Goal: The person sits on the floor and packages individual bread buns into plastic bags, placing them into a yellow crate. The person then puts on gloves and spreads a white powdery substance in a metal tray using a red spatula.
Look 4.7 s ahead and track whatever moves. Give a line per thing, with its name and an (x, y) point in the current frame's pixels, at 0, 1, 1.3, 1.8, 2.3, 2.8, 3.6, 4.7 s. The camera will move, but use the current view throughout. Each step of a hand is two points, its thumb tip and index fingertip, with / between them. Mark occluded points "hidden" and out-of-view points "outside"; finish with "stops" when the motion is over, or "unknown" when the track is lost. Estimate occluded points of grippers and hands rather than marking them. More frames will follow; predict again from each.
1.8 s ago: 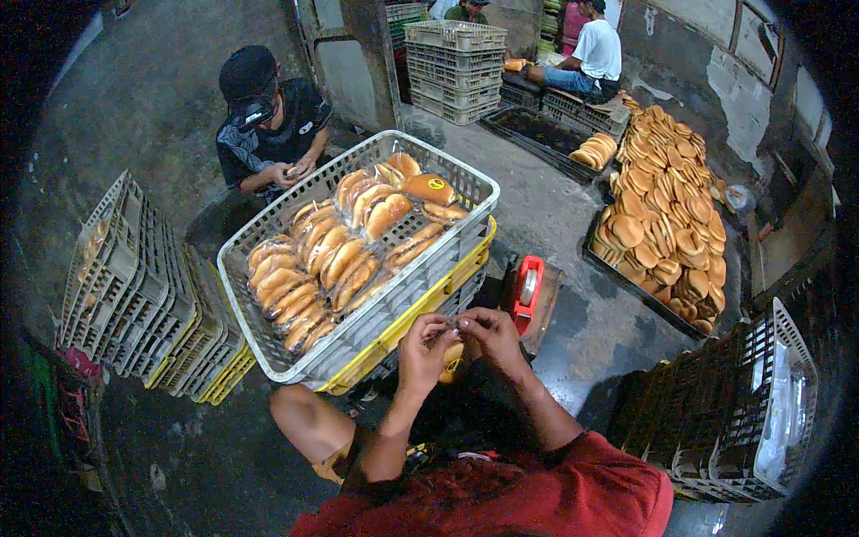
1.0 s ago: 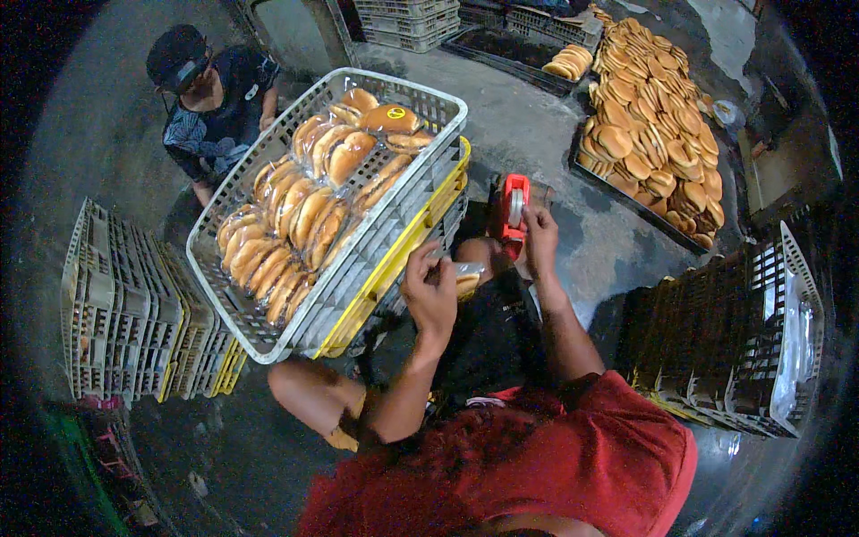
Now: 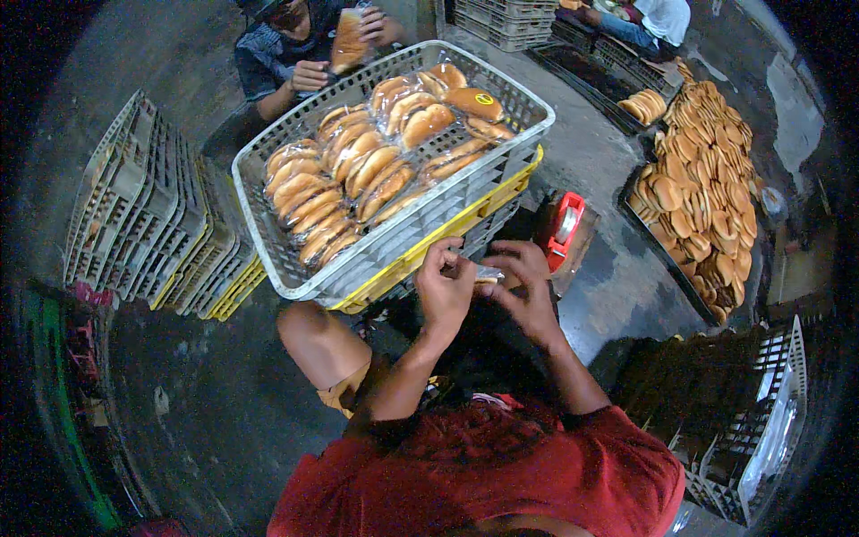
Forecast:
bagged bun with yellow sticker: (483, 278) (383, 198) (389, 194) (401, 187) stops
bagged bun with yellow sticker: hidden (354, 169) (377, 160) (449, 293) (455, 304) (471, 315) (482, 314) (487, 293)
left hand: (468, 263)/(460, 243) (319, 135)/(320, 132) (330, 202)/(330, 183) (413, 274)/(414, 244) (430, 277)/(433, 260) (414, 262)/(417, 246) (467, 270)/(459, 254) (471, 268)/(466, 247)
right hand: (484, 289)/(491, 262) (390, 204)/(384, 193) (396, 159)/(383, 160) (448, 228)/(448, 240) (457, 246)/(452, 261) (453, 279)/(451, 268) (482, 271)/(480, 262) (555, 240)/(554, 244)

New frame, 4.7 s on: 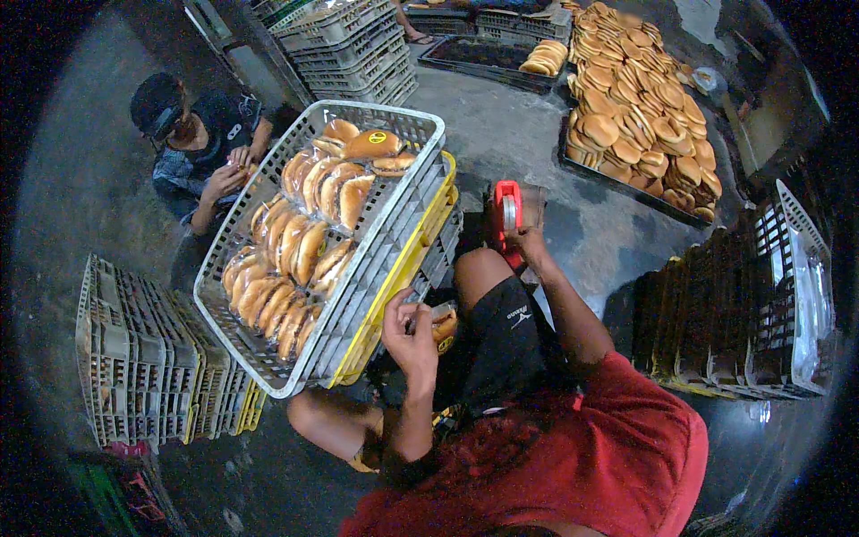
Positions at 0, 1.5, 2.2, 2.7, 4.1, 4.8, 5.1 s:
bagged bun with yellow sticker: (442, 326) (336, 221) (340, 231) stops
bagged bun with yellow sticker: hidden hidden (288, 261) (340, 297) (441, 341) (458, 364) (464, 355)
left hand: (422, 307)/(408, 291) (328, 268)/(323, 250) (269, 249)/(267, 247) (327, 322)/(306, 304) (402, 328)/(412, 311) (414, 324)/(416, 316) (418, 312)/(422, 309)
right hand: (505, 232)/(507, 236) (347, 231)/(342, 177) (306, 275)/(304, 268) (335, 257)/(315, 260) (426, 288)/(431, 292) (426, 331)/(423, 322) (430, 309)/(435, 315)

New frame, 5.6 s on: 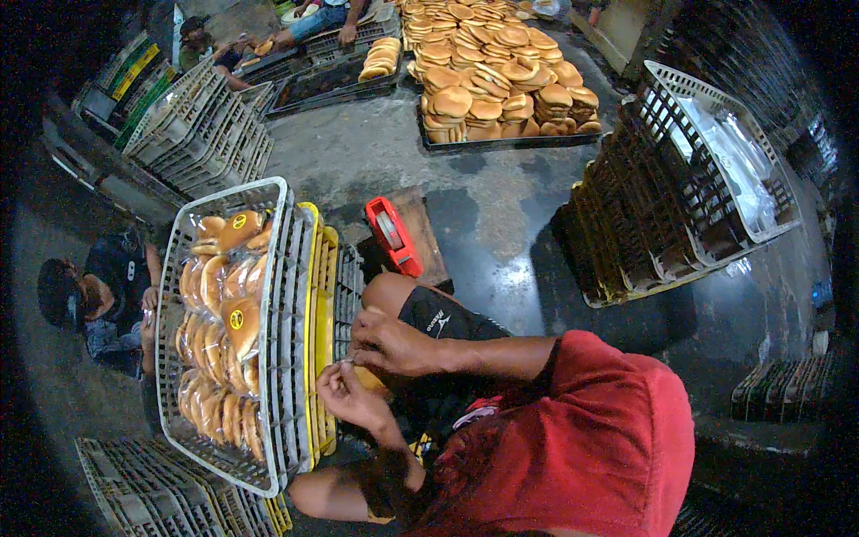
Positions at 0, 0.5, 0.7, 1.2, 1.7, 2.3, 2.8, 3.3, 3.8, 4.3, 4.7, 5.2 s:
bagged bun with yellow sticker: (369, 380) (387, 363) (391, 368) (358, 367) (360, 371) (268, 284) (215, 364) hidden hidden hidden hidden hidden
bagged bun with yellow sticker: hidden hidden hidden hidden hidden hidden hidden (192, 351) (271, 350) (337, 380) (363, 376) (353, 353)
left hand: (343, 363)/(334, 362) (357, 349)/(353, 343) (357, 352)/(348, 345) (339, 364)/(327, 360) (337, 374)/(322, 371) (282, 358)/(247, 321) (269, 353)/(256, 366) (164, 357)/(169, 357) (295, 354)/(260, 343) (299, 376)/(302, 365) (309, 358)/(300, 343) (322, 334)/(305, 330)
right hand: (359, 358)/(356, 348) (365, 311)/(372, 309) (407, 249)/(413, 244) (412, 273)/(415, 274) (356, 360)/(346, 346) (278, 344)/(257, 273) (222, 354)/(199, 356) (219, 351)/(216, 343) (268, 312)/(273, 319) (315, 356)/(316, 362) (329, 352)/(330, 350) (343, 331)/(337, 320)

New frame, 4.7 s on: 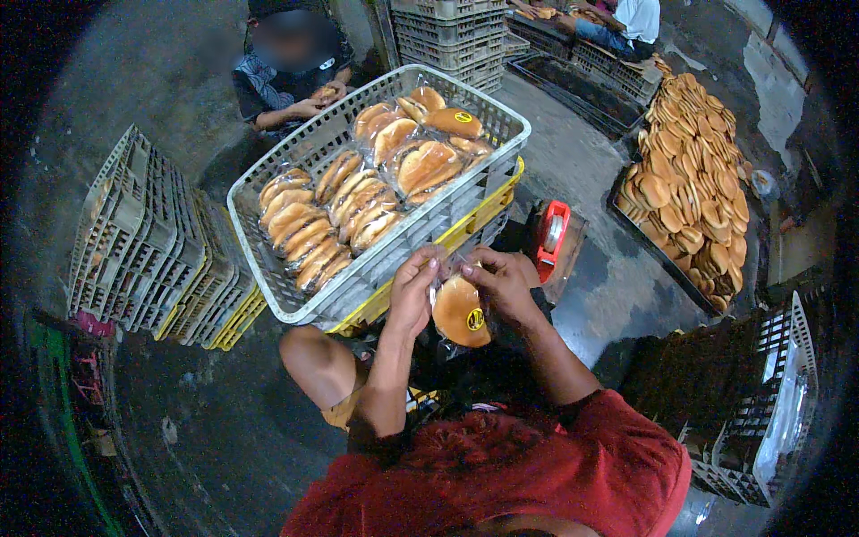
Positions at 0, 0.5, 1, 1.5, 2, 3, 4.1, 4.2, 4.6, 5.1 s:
bagged bun with yellow sticker: (462, 309) (469, 287) (486, 290) (476, 291) (480, 285) (325, 143) hidden hidden hidden hidden
bagged bun with yellow sticker: hidden hidden hidden hidden hidden (336, 175) (406, 312) (401, 309) (411, 320) (424, 336)
left hand: (435, 258)/(436, 241) (461, 252)/(451, 237) (481, 261)/(478, 255) (465, 273)/(458, 256) (468, 270)/(459, 251) (309, 167)/(303, 163) (382, 290)/(370, 270) (377, 290)/(369, 275) (384, 300)/(386, 289) (391, 287)/(398, 282)
right hand: (462, 269)/(460, 268) (479, 265)/(482, 253) (494, 255)/(499, 258) (545, 256)/(552, 254) (483, 272)/(488, 263) (344, 151)/(327, 128) (411, 256)/(418, 269) (410, 261)/(419, 276) (413, 297)/(406, 303) (415, 300)/(417, 297)

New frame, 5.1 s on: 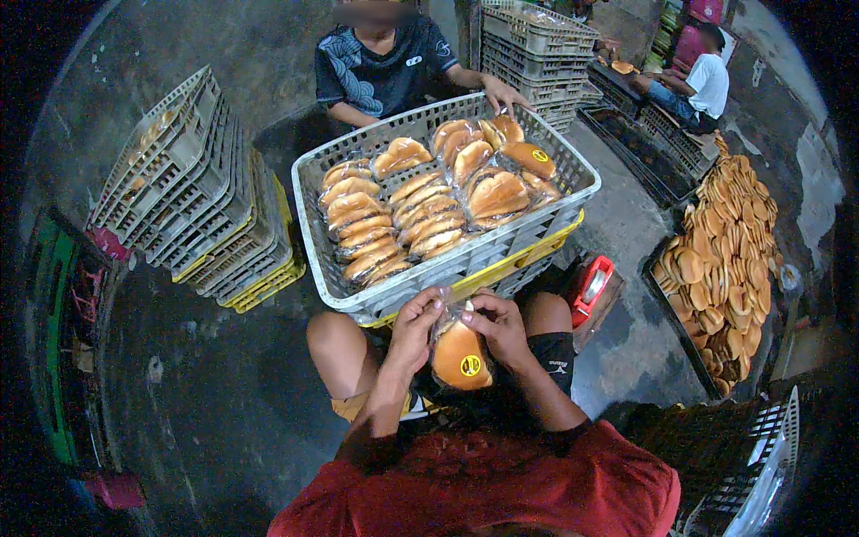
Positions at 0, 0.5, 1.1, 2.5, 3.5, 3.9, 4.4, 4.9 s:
bagged bun with yellow sticker: (460, 353) (465, 341) (498, 319) (492, 344) hidden hidden hidden hidden
left hand: (441, 298)/(448, 296) (458, 301)/(448, 283) (495, 302)/(489, 299) (476, 317)/(476, 300) (482, 405)/(479, 397) (454, 418)/(451, 406) (445, 395)/(446, 385) (451, 409)/(452, 402)
right hand: (462, 317)/(463, 314) (469, 303)/(473, 296) (518, 291)/(518, 298) (493, 346)/(500, 332) (464, 350)/(467, 356) (444, 385)/(444, 379) (457, 393)/(461, 387) (481, 410)/(483, 409)

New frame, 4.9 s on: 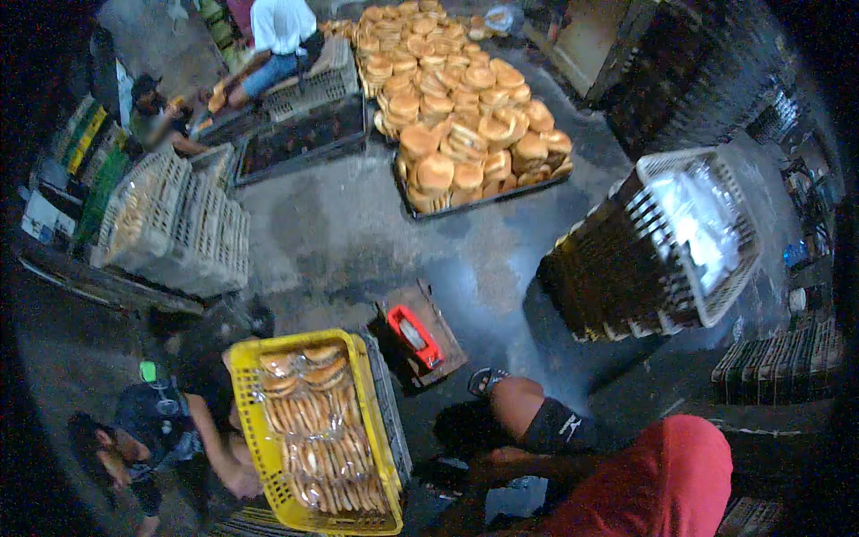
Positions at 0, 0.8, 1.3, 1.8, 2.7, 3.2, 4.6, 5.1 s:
left hand: (479, 455)/(472, 449) outside outside outside outside unknown
right hand: (489, 456)/(487, 449) (550, 407)/(549, 397) outside outside unknown

